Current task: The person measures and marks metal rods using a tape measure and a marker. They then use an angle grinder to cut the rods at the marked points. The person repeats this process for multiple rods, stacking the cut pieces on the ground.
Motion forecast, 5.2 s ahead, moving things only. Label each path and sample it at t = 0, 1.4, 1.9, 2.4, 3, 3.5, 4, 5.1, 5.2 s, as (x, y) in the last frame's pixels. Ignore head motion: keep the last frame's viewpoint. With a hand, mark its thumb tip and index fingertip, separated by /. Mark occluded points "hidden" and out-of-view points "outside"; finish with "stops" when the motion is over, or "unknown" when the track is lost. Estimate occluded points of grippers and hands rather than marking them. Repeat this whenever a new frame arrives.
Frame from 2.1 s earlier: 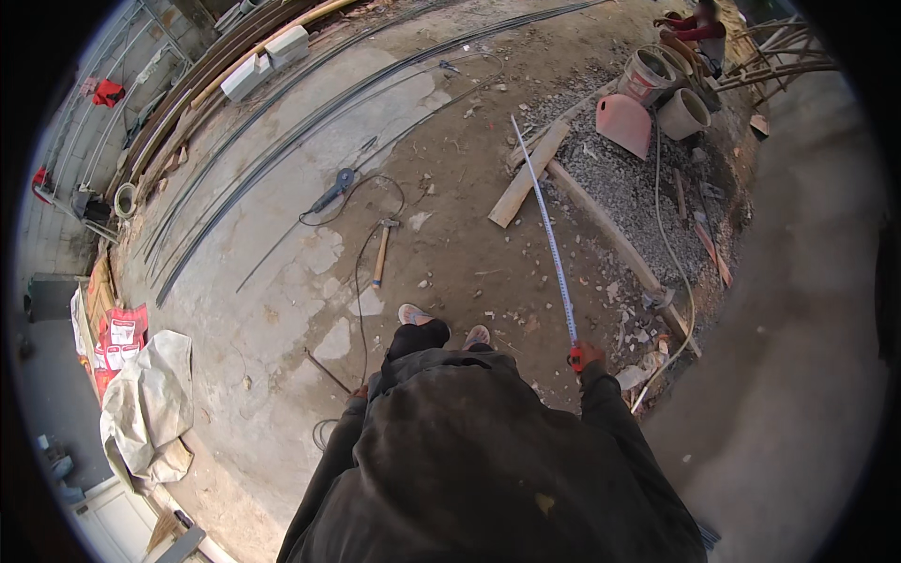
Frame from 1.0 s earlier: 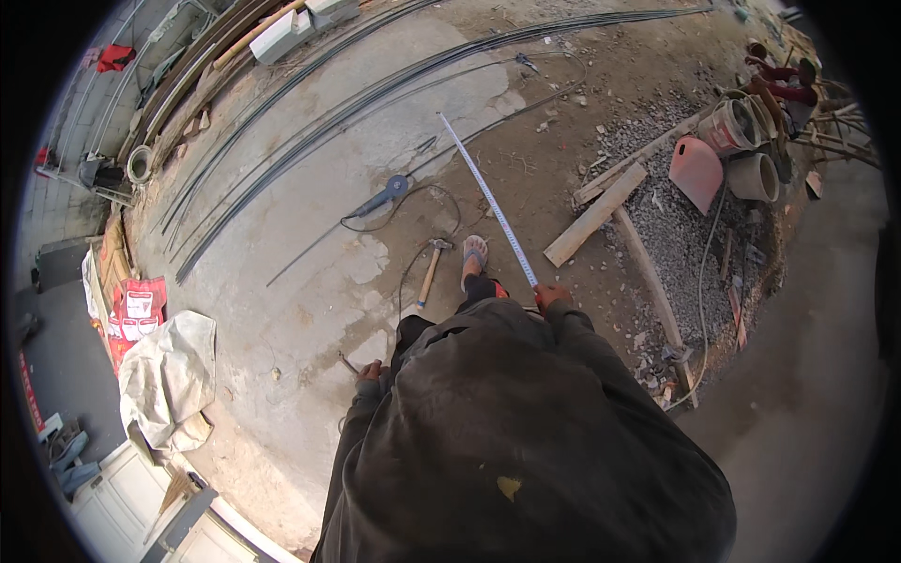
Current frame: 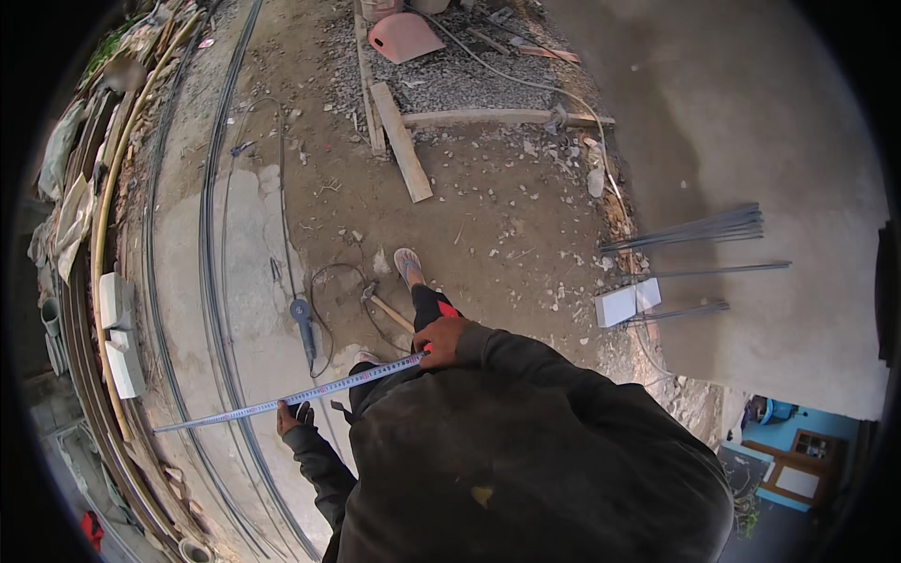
red tape measure: (429, 353) (802, 281) (793, 245) (780, 225) (776, 221) (776, 220) (777, 196) (564, 87) (554, 96)
left hand: (275, 400)/(285, 397) (526, 234)/(515, 240) (572, 191)/(561, 197) (608, 241)/(598, 245) (606, 249)/(599, 255) (607, 267)/(601, 272) (613, 265)/(605, 271) (576, 327)/(574, 324) (575, 326)/(573, 324)
right hand: (427, 361)/(423, 347) (801, 280)/(802, 276) (793, 244)/(793, 240) (780, 228)/(781, 224) (778, 223)/(779, 220) (778, 222)/(778, 218) (778, 199)/(777, 196) (556, 86)/(555, 88) (547, 96)/(546, 98)

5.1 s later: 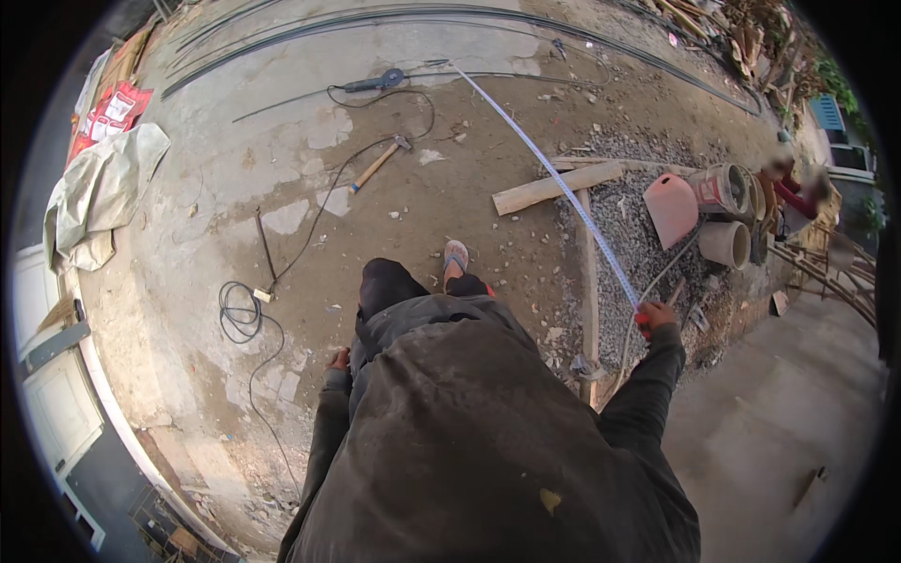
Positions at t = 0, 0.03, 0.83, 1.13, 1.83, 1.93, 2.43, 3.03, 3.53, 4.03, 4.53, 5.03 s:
red tape measure: (643, 320) (629, 308) (428, 209) (379, 167) (325, 36) (320, 40) (287, 34) (329, 42) (349, 44) (345, 54) stops
thin steel rod: (398, 77) (398, 77) (398, 77) (398, 77) (398, 77) (398, 77) (398, 77) (355, 100) (348, 78) (344, 92) stops
left hand: (343, 347)/(348, 350) (344, 345)/(349, 347) (217, 263)/(228, 267) (230, 242)/(240, 246) (200, 109)/(205, 114) (213, 97)/(215, 104) (258, 79)/(257, 82) (300, 109)/(304, 103) (299, 80)/(301, 75) (303, 88)/(306, 86) stops
right hand: (643, 306)/(640, 309) (628, 297)/(625, 299) (428, 192)/(428, 201) (374, 153)/(381, 161) (317, 36)/(326, 38) (314, 37)/(324, 40) (281, 33)/(290, 33) (323, 45)/(327, 46) (344, 46)/(347, 47) (342, 56)/(344, 57) stops

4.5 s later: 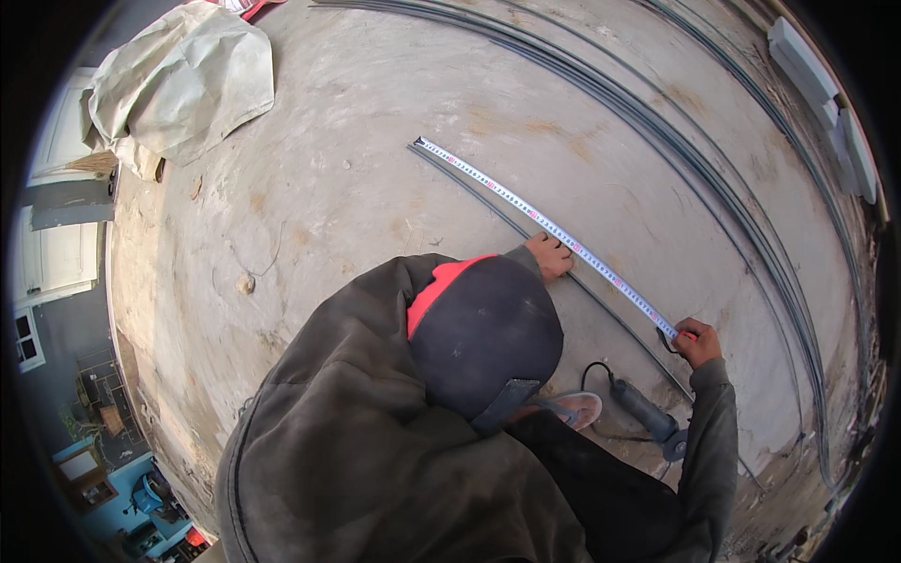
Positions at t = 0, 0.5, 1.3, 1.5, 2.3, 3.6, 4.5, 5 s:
red tape measure: (684, 339) (680, 327) (671, 323) (673, 327) (701, 405) (707, 413) (698, 421) (671, 387)
thin steel rod: (602, 305) (599, 313) (597, 311) (604, 313) (648, 361) (626, 348) (659, 394) (659, 394)
left hand: (560, 268)/(563, 264) (555, 276)/(558, 274) (546, 278)/(553, 274) (547, 277)/(551, 272) (533, 284)/(539, 271) (545, 270)/(536, 259) (658, 379)/(657, 371) (650, 366)/(652, 361)
right hand: (679, 338)/(676, 336) (674, 329)/(674, 323) (664, 326)/(663, 321) (665, 333)/(664, 325) (697, 408)/(699, 394) (692, 418)/(697, 400) (689, 423)/(694, 408) (704, 461)/(707, 468)

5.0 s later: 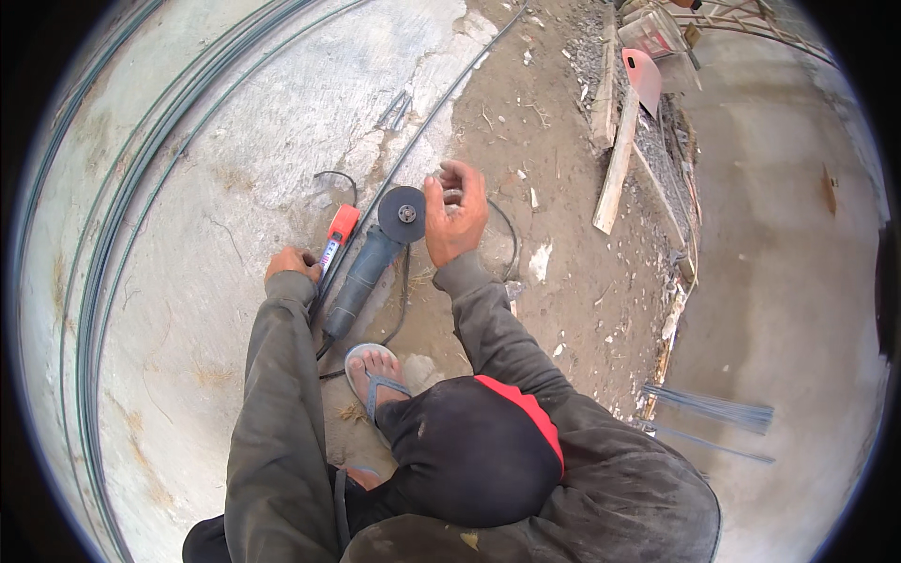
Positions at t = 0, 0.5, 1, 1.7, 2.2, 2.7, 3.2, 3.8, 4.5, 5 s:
red tape measure: (342, 224) (340, 233) (363, 222) (357, 217) (355, 226) (345, 234) (341, 244) (332, 243) stops
blue angle grinder: (373, 260) (374, 254) (485, 222) (483, 215) (480, 212) (454, 251) stops
left hand: (316, 268)/(312, 263) (323, 252)/(319, 248) (345, 233)/(343, 228) (340, 224)/(337, 221) (338, 234)/(335, 232) (320, 250)/(315, 244) (323, 263)/(316, 253) (317, 263)/(309, 258) (323, 264)/(314, 254) (319, 263)/(303, 258)
right hand: (428, 184)/(443, 169) (367, 242)/(395, 240) (478, 198)/(493, 207) (474, 215)/(484, 224) (487, 220)/(496, 226) (441, 242)/(449, 231) (414, 266)/(412, 257) (495, 335)/(497, 334) (500, 320)/(505, 313) (337, 351)/(329, 343)

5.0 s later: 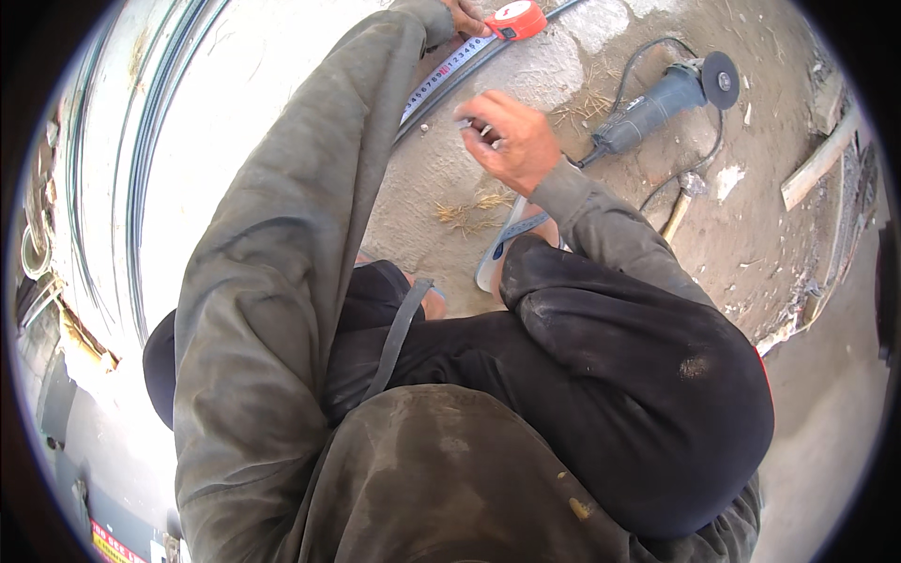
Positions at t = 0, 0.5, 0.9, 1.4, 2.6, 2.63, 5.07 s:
red tape measure: (517, 20) (501, 23) (506, 28) (514, 28) (520, 25) (520, 26) (500, 207)
small chalk-like marker: (466, 124) hidden hidden hidden (416, 131) (409, 131) hidden
left hand: (487, 34)/(466, 27) (472, 37)/(459, 28) (477, 39)/(471, 34) (484, 41)/(477, 35) (483, 34)/(464, 27) (483, 35)/(464, 28) (426, 230)/(424, 200)
right hand: (471, 132)/(465, 117) (412, 144)/(403, 134) (412, 147)/(401, 131) (427, 154)/(415, 139) (422, 138)/(423, 129) (422, 137)/(419, 128) (512, 234)/(519, 192)

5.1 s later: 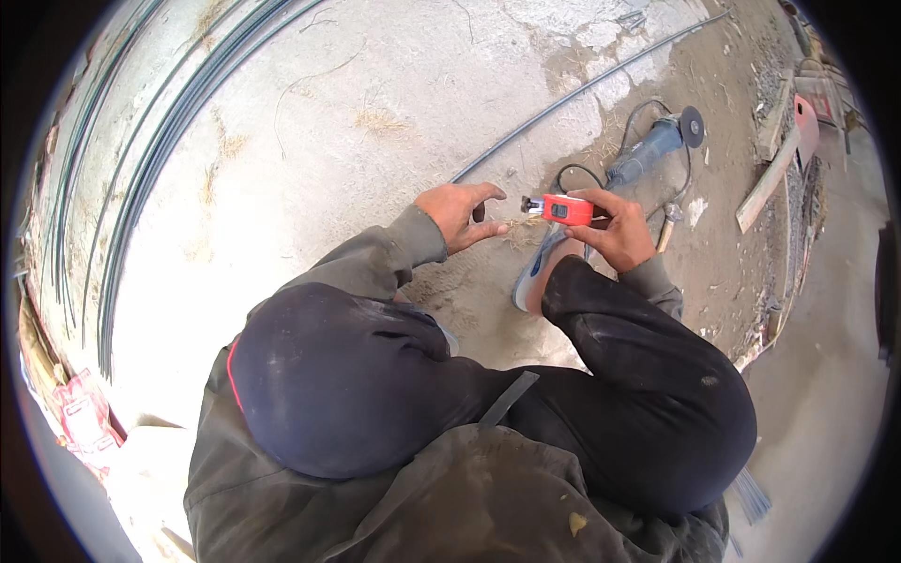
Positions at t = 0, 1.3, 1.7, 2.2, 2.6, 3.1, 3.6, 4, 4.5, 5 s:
thin steel rod: (503, 142) (503, 142) (503, 142) (503, 142) (503, 142) (503, 142) (492, 143) (485, 159) (483, 166) (478, 169)
blue angle grinder: (652, 151) (672, 168) (706, 221) (673, 163) (681, 167) (685, 160) (616, 162) (563, 174) (559, 171) (549, 161)
left hand: (500, 228)/(493, 206) (583, 80)/(552, 67) (684, 236)/(658, 228) (681, 213)/(658, 201) (694, 214)/(666, 196) (697, 213)/(661, 186) (456, 193)/(441, 174) (463, 190)/(451, 183) stops
right hand: (575, 229)/(577, 199) (666, 151)/(675, 175) (696, 204)/(697, 205) (702, 164)/(661, 151) (708, 165)/(671, 157) (691, 143)/(671, 147) (610, 179)/(613, 159) (562, 195)/(566, 166) (563, 196)/(568, 168) (552, 184)/(560, 156)

